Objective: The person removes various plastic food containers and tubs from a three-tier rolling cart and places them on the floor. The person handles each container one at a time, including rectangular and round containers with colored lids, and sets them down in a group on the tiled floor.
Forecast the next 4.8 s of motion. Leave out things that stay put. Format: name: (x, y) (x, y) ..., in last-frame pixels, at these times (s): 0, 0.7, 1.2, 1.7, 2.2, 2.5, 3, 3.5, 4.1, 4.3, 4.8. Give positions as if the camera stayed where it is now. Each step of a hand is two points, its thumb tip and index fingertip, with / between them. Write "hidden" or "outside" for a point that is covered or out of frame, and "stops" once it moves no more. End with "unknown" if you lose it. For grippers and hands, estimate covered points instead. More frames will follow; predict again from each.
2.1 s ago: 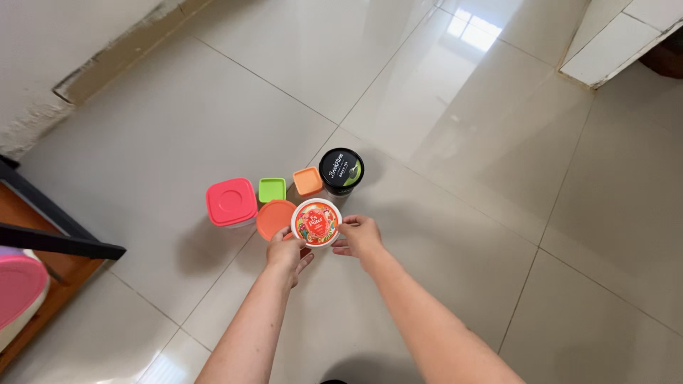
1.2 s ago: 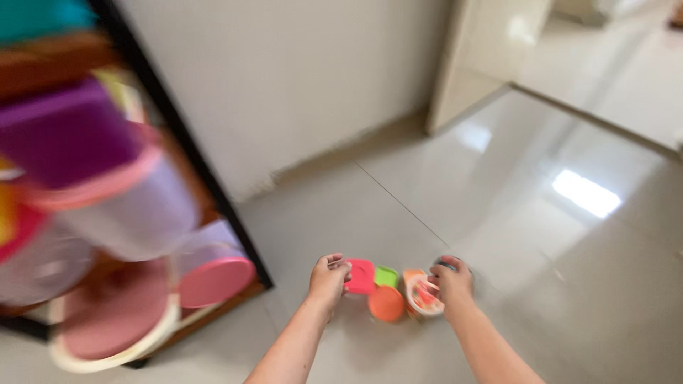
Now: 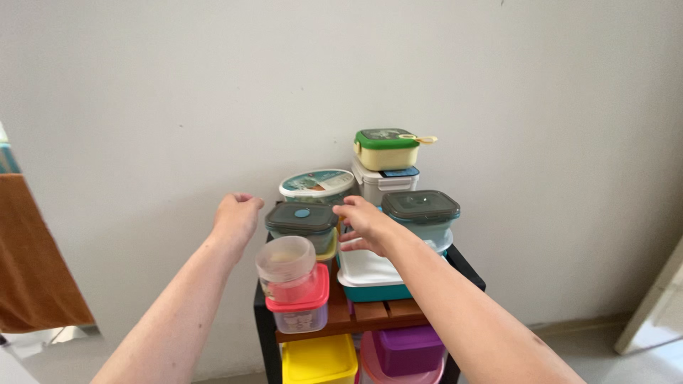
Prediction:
dark green container with blue valve: (302, 224) (308, 217) (466, 166) outside outside outside outside stops
left hand: (260, 201)/(250, 199) (281, 214)/(272, 205) (438, 167)/(397, 141) outside outside outside outside outside (420, 276)/(411, 257) (388, 213)/(375, 204) (374, 189)/(370, 210)
right hand: (335, 208)/(345, 201) (326, 220)/(330, 215) (518, 167)/(502, 166) outside outside outside outside outside (505, 286)/(491, 264) (468, 225)/(466, 210) (444, 190)/(436, 201)

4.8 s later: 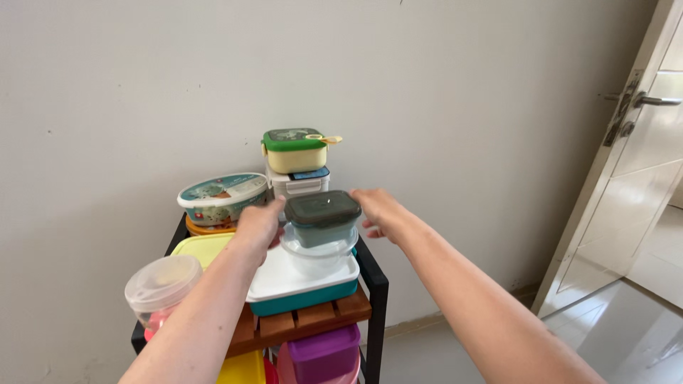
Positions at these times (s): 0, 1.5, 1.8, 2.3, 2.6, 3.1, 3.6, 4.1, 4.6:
dark green container with plain lid: (322, 217) outside outside outside outside outside stops
cream lunch box with green dinosaur lid: (295, 150) (295, 150) (295, 150) (295, 150) (295, 150) (295, 150) (295, 150) (295, 150) (303, 172)
left hand: (284, 195)/(284, 216) (546, 381)/(525, 367) outside outside outside outside outside/(425, 369) (291, 244)/(277, 229) (280, 172)/(256, 173)
right hand: (351, 191)/(349, 202) outside/(638, 382) outside outside outside outside (492, 368)/(478, 346) (378, 249)/(373, 226) (339, 177)/(360, 159)

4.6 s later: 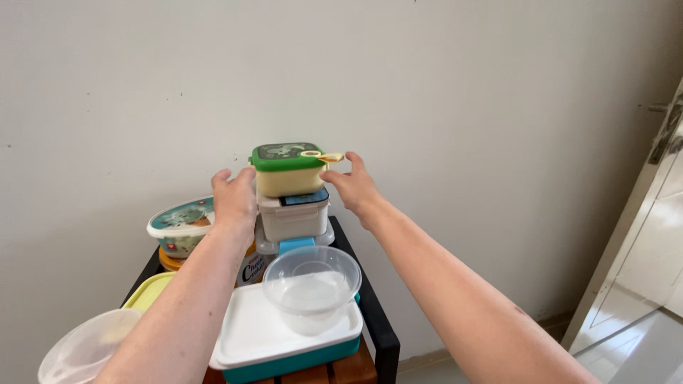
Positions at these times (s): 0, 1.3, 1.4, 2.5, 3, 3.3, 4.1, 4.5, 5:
cream lunch box with green dinosaur lid: (288, 169) (547, 227) (555, 272) outside outside stops
white box with Pokemon lid: (293, 213) (293, 213) (293, 213) (293, 213) (293, 213) (293, 213) (293, 213) (293, 213) (307, 199)
left hand: (251, 167)/(226, 169) (540, 236)/(485, 222) (544, 282)/(497, 265) outside outside outside (344, 340)/(333, 314) (261, 235)/(246, 224) (298, 205)/(293, 213)
right hand: (323, 174)/(350, 152) (606, 252)/(613, 254) (603, 301)/(616, 302) outside outside outside (436, 346)/(428, 325) (362, 234)/(360, 224) (326, 197)/(350, 190)

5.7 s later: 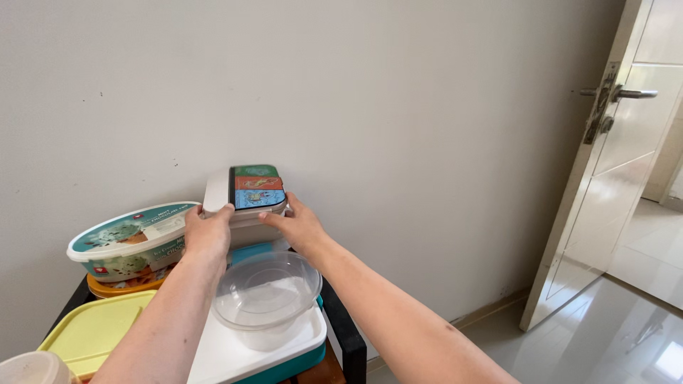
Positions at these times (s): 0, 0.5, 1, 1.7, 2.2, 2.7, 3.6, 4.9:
white box with Pokemon lid: (245, 199) (328, 182) outside outside outside outside stops
oval mint ice cream tub: (133, 243) (133, 243) (133, 243) (133, 243) (133, 243) (133, 243) (133, 243) (141, 261)
left hand: (230, 208)/(199, 207) (309, 226)/(272, 196) outside outside outside outside outside (93, 270)/(63, 275)
right hand: (262, 217)/(273, 197) (371, 213)/(387, 196) outside outside outside outside outside (169, 241)/(191, 239)

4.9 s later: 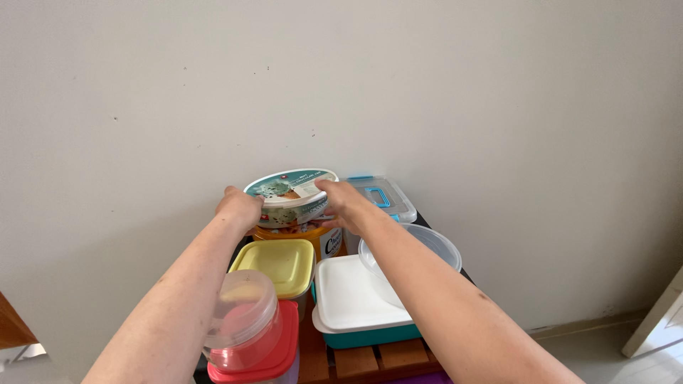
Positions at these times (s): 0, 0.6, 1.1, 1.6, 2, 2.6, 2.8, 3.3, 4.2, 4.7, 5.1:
oval mint ice cream tub: (290, 196) (296, 199) (298, 176) (556, 255) outside outside outside outside outside stops
left hand: (259, 197)/(237, 198) (264, 185)/(261, 206) (265, 179)/(252, 188) (472, 222)/(457, 218) outside outside outside outside outside outside (177, 319)/(166, 294)
right hand: (317, 182)/(325, 186) (307, 185)/(306, 183) (326, 173)/(323, 174) (631, 253)/(614, 237) outside outside outside outside outside outside (311, 322)/(318, 270)

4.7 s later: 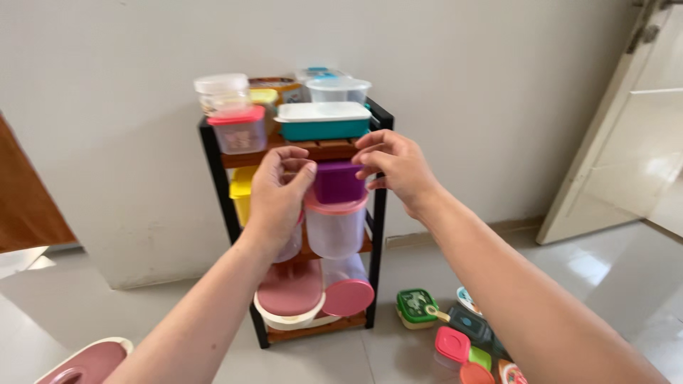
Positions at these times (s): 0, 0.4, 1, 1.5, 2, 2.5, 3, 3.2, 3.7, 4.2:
small clear round jar: (222, 94) (222, 94) (223, 85) (465, 162) (454, 307) (430, 363) stops
left hand: (311, 167)/(305, 156) (176, 114)/(168, 112) (199, 81)/(197, 75) (443, 158)/(431, 143) (439, 309)/(431, 299) (420, 371)/(413, 354) (429, 376)/(416, 359) (420, 357)/(412, 345) (387, 245)/(383, 232) (231, 167)/(217, 153)
right hand: (366, 155)/(361, 147) (256, 115)/(263, 98) (241, 94)/(247, 69) (484, 174)/(501, 134) (464, 319)/(469, 302) (437, 378)/(444, 366) (440, 377)/(446, 357) (441, 362)/(444, 345) (422, 253)/(419, 237) (292, 176)/(293, 152)

